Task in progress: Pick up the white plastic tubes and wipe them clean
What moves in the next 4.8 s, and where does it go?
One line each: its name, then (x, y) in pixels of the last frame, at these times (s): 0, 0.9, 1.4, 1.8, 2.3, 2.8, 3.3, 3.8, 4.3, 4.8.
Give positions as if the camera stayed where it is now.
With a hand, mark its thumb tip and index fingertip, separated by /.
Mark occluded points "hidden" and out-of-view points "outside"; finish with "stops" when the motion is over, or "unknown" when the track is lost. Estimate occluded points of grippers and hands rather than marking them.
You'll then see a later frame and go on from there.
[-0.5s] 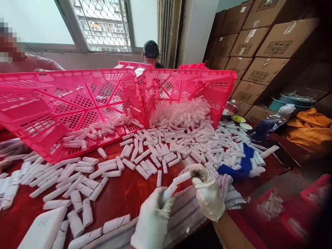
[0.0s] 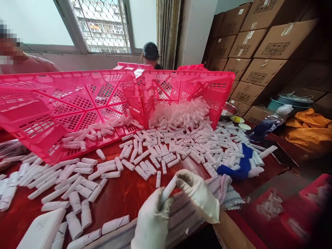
white plastic tube: (168, 190) (172, 198) (217, 211) hidden hidden hidden hidden hidden hidden hidden
white plastic tube: (171, 187) (174, 195) (219, 209) hidden hidden hidden hidden hidden hidden hidden
bunch of white plastic tubes: (136, 160) (136, 160) (136, 160) (135, 160) (152, 182) (141, 184) stops
white plastic tube: hidden hidden hidden hidden (174, 192) (158, 197) (172, 195) (171, 194) (174, 205) hidden
white plastic tube: hidden hidden hidden hidden hidden hidden (179, 186) (174, 190) (176, 202) hidden
left hand: (170, 198)/(168, 191) (167, 199)/(170, 218) (174, 185)/(171, 179) (137, 145)/(132, 141) (144, 184)/(146, 175) (153, 195)/(155, 191) (170, 203)/(168, 191) (169, 202)/(167, 189) (184, 205)/(181, 204) (162, 188)/(165, 182)
right hand: (176, 178)/(176, 179) (176, 184)/(178, 188) (219, 188)/(218, 191) (233, 158)/(233, 155) (195, 159)/(191, 156) (173, 184)/(168, 178) (180, 177)/(182, 180) (177, 176)/(181, 187) (178, 189)/(181, 200) (213, 181)/(211, 176)

